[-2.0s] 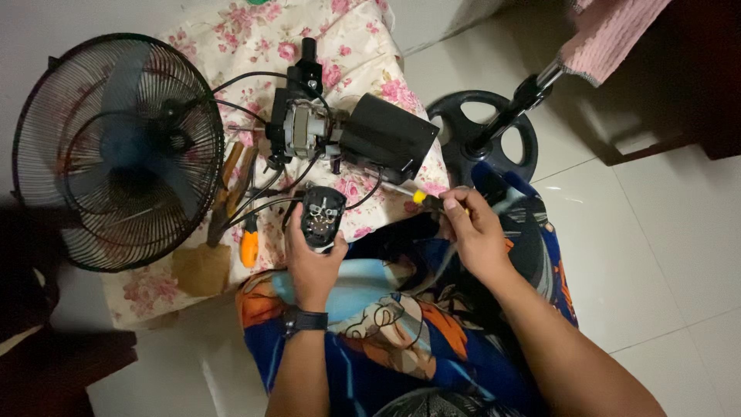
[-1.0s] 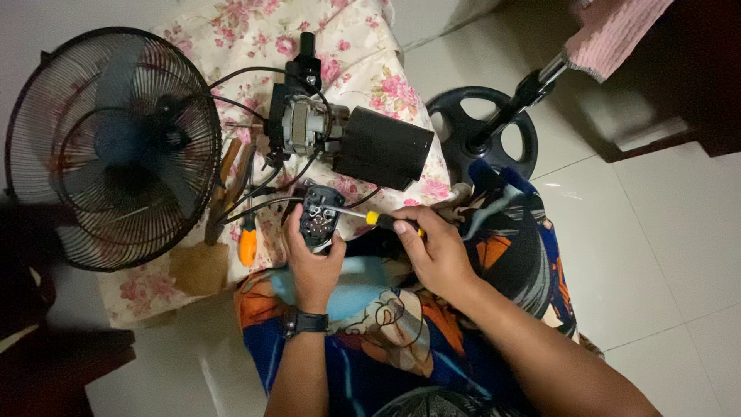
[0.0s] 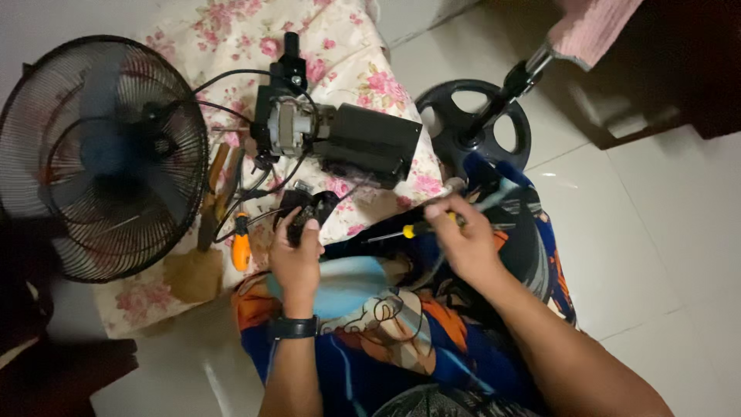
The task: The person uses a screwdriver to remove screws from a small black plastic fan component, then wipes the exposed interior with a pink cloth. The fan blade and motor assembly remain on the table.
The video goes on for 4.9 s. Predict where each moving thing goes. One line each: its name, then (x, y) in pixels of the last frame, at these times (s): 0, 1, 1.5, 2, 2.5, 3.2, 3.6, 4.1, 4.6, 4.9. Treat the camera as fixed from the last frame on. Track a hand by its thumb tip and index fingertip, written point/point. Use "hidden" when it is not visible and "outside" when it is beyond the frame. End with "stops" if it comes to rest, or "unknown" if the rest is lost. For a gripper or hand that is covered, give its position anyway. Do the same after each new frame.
small black plastic fan switch box: (313, 215) (341, 226) (346, 225) (349, 226) (350, 227) (349, 225) (351, 225) (352, 225) (361, 227) (360, 226)
yellow and black screwdriver: (411, 231) (374, 277) (371, 278) (377, 275) (380, 270) (380, 267) (380, 272) (378, 276) (384, 277) (385, 273)
left hand: (314, 223)/(303, 211) (357, 246)/(320, 214) (362, 245)/(323, 213) (364, 248)/(325, 213) (364, 248)/(327, 214) (366, 246)/(324, 212) (367, 247)/(326, 213) (367, 245)/(327, 213) (376, 251)/(334, 215) (374, 250)/(334, 213)
right hand: (434, 214)/(431, 220) (358, 240)/(351, 235) (360, 239)/(348, 231) (361, 241)/(352, 234) (362, 247)/(355, 242) (363, 242)/(354, 233) (364, 242)/(357, 241) (365, 239)/(353, 235) (370, 237)/(359, 234) (370, 231)/(362, 232)

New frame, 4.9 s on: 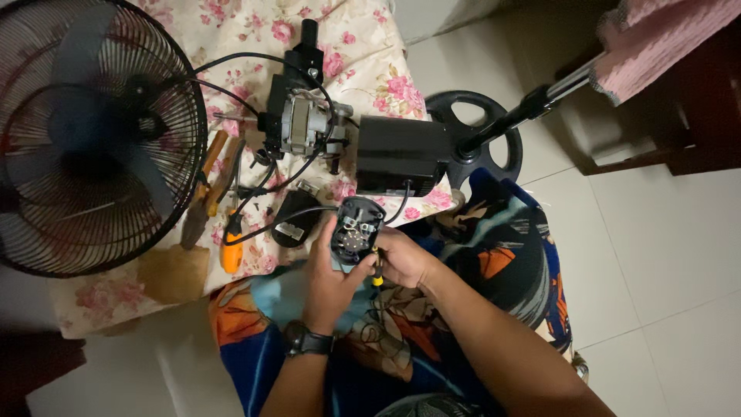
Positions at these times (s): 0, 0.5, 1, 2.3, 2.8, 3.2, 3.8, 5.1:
small black plastic fan switch box: (357, 229) (357, 228) (368, 232) (347, 224) (345, 226) (346, 228) (323, 213) (319, 213)
yellow and black screwdriver: (377, 280) (380, 281) (379, 279) (380, 280) (378, 278) (383, 276) (477, 206) (388, 108)
left hand: (372, 258)/(331, 215) (372, 257)/(332, 215) (382, 262)/(345, 217) (366, 249)/(325, 213) (362, 251)/(325, 213) (362, 254)/(327, 213) (341, 236)/(304, 199) (337, 240)/(300, 199)
right hand: (365, 234)/(355, 235) (363, 239)/(356, 238) (367, 233)/(353, 232) (357, 246)/(348, 234) (354, 244)/(348, 243) (355, 246)/(351, 248) (542, 173)/(520, 174) (417, 118)/(413, 114)

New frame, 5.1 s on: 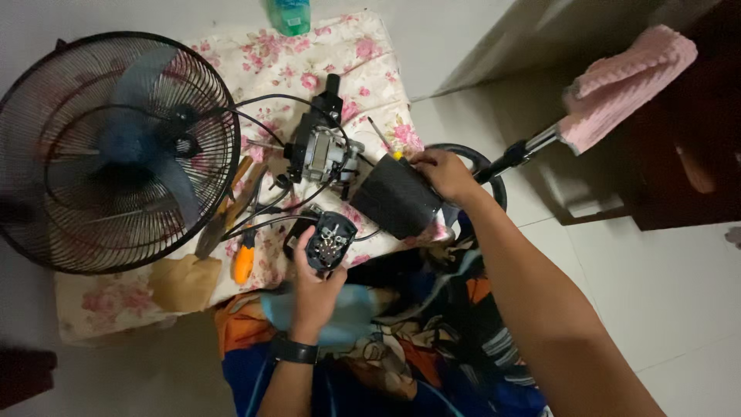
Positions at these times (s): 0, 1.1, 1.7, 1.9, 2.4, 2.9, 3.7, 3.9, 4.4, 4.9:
pink cloth: (625, 88) (617, 91) (448, 286) (399, 313) (359, 273) (352, 278) (355, 284) (352, 271) (350, 269) (360, 260)
left hand: (345, 266)/(314, 228) (345, 263)/(318, 226) (350, 265)/(322, 229) (346, 264)/(317, 230) (324, 259)/(327, 233) (327, 261)/(329, 237) (311, 252)/(337, 239) (317, 249)/(340, 237) (318, 247)/(335, 231) (314, 246)/(333, 230)
right hand: (419, 166)/(415, 163) (631, 105)/(632, 108) (490, 294)/(490, 282) (424, 289)/(425, 285) (374, 251)/(377, 245) (356, 253)/(356, 242) (361, 284)/(357, 267) (363, 272)/(359, 250) (363, 276)/(351, 246) (367, 274)/(361, 247)

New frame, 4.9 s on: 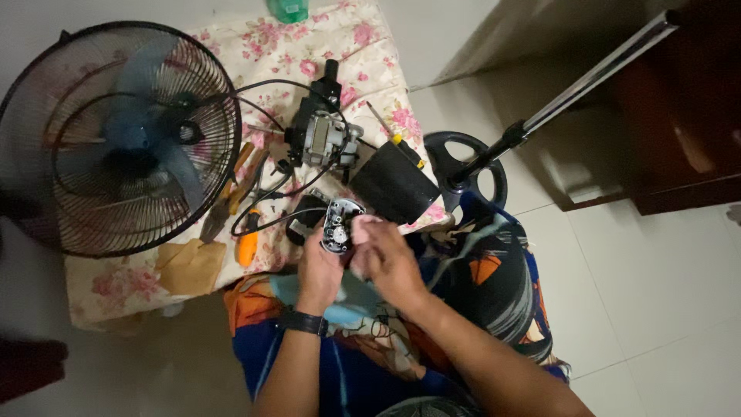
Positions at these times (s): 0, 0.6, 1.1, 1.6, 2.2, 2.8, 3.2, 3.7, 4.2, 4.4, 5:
pink cloth: (361, 239) (358, 230) (366, 227) (359, 237) (359, 247) (358, 250) (364, 247) (367, 255) (368, 254) (358, 258) (363, 254)
left hand: (318, 229)/(336, 214) (319, 235)/(337, 222) (338, 247)/(336, 227) (321, 230)/(346, 225) (323, 238)/(328, 223) (321, 229)/(347, 231) (314, 232)/(334, 225) (322, 223)/(354, 220) (321, 224)/(347, 214) (321, 222)/(345, 213) (320, 228)/(346, 222)
right hand: (369, 252)/(362, 225) (363, 248)/(356, 222) (358, 265)/(347, 231) (350, 278)/(330, 242) (361, 279)/(350, 255) (362, 277)/(344, 253) (360, 278)/(351, 244) (345, 285)/(340, 248) (350, 276)/(338, 256) (344, 265)/(340, 243) (369, 237)/(359, 221)

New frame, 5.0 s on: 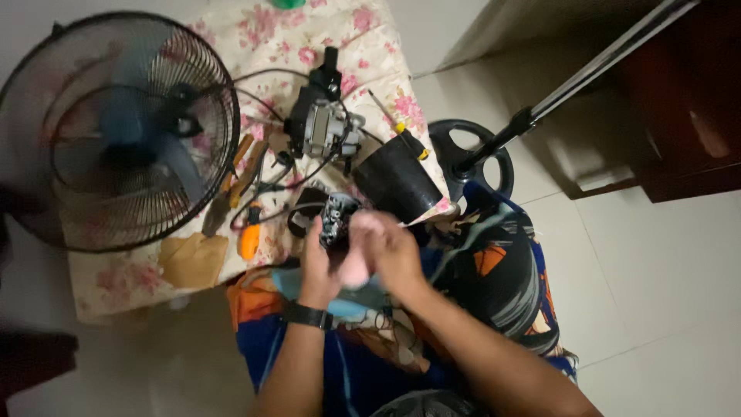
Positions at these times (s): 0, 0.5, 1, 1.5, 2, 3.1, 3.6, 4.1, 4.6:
pink cloth: (360, 248) (354, 237) (344, 216) (335, 225) (338, 217) (329, 235) (332, 232) (357, 250) (343, 251)
left hand: (317, 222)/(343, 216) (343, 239)/(324, 217) (326, 224)/(341, 224) (315, 222)/(333, 215) (334, 239)/(317, 213) (309, 220)/(320, 210) (310, 220)/(324, 211) (303, 221)/(319, 213) (318, 224)/(330, 217)
right hand: (366, 230)/(356, 215) (366, 224)/(369, 207) (347, 213)/(341, 192) (343, 210)/(335, 192) (352, 205)/(347, 186) (342, 231)/(324, 203) (335, 229)/(329, 200) (365, 233)/(363, 221) (344, 238)/(334, 204)

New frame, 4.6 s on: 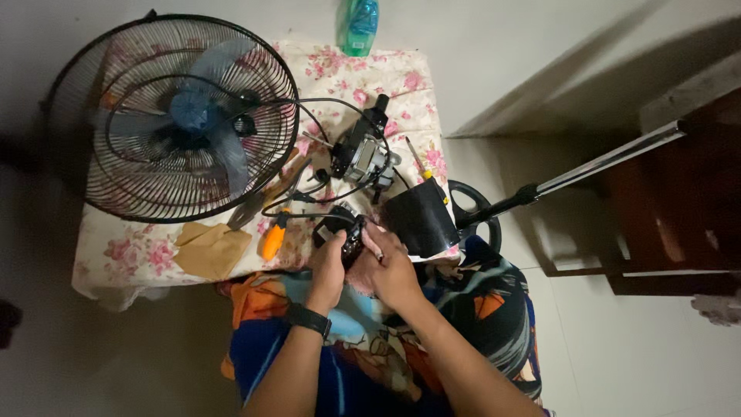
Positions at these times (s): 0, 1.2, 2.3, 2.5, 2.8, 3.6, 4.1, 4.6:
pink cloth: (366, 264) (373, 253) (373, 244) (375, 244) (378, 250) (367, 264) (366, 265) (373, 269)
right hand: (369, 253)/(368, 220) (382, 256)/(379, 235) (378, 234)/(384, 219) (374, 236)/(379, 216) (378, 238)/(381, 214) (378, 260)/(377, 229) (374, 257)/(372, 231) (384, 255)/(381, 247)

